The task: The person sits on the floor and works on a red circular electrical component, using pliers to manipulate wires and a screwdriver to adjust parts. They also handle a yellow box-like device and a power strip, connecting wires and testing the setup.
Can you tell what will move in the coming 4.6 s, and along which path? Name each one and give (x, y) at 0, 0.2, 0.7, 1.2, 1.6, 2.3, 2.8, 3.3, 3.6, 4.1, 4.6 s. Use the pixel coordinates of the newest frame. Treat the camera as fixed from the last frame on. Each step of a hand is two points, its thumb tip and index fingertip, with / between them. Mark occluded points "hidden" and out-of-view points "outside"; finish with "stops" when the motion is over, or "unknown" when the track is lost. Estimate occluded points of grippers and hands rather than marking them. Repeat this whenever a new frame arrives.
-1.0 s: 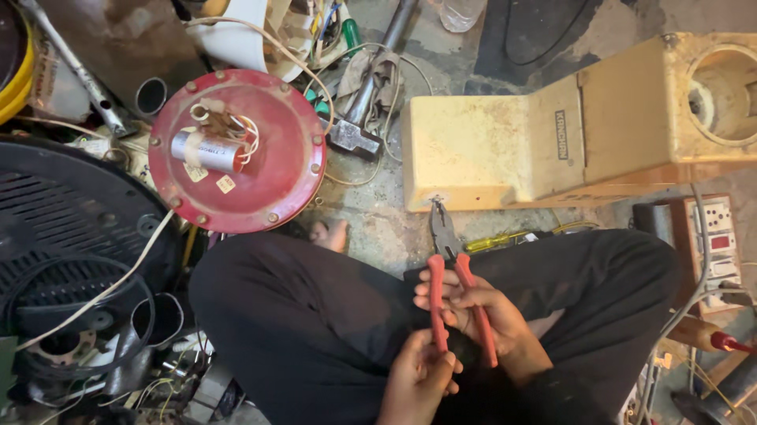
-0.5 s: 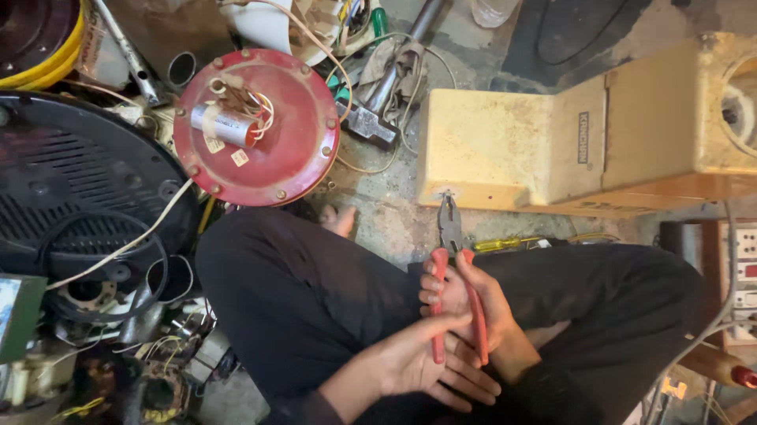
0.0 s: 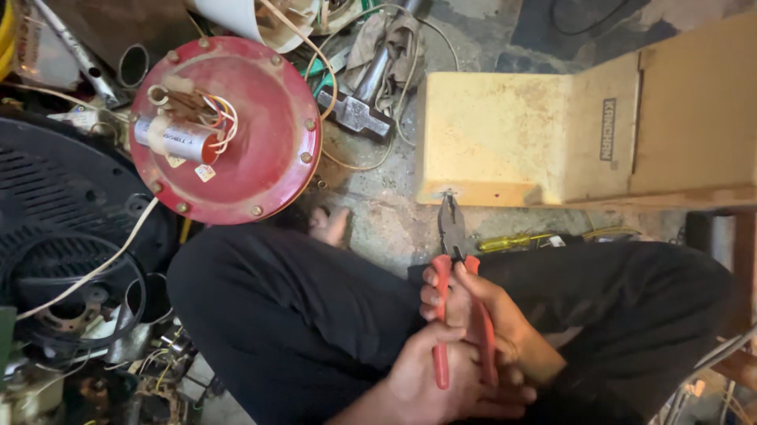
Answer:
red-handled pliers: (457, 276) (452, 274) (459, 271) (447, 271) (450, 277) (447, 278) (459, 303) (471, 322) (440, 291) (456, 262) (458, 252)
left hand: (460, 330)/(506, 366) (461, 339)/(505, 350) (486, 356)/(501, 355) (477, 355)/(488, 366) (470, 354)/(467, 360) (453, 344)/(429, 346) (465, 367)/(434, 360) (484, 362)/(450, 360) (438, 329)/(412, 311) (413, 252)/(403, 235) (415, 238)/(399, 222)
right hand: (459, 263)/(440, 270) (451, 264)/(431, 268) (426, 305)/(481, 270) (434, 293)/(450, 276) (436, 293)/(439, 286) (454, 297)/(441, 288) (454, 302)/(430, 295) (474, 294)/(456, 296) (457, 257)/(439, 265) (658, 395)/(619, 375) outside

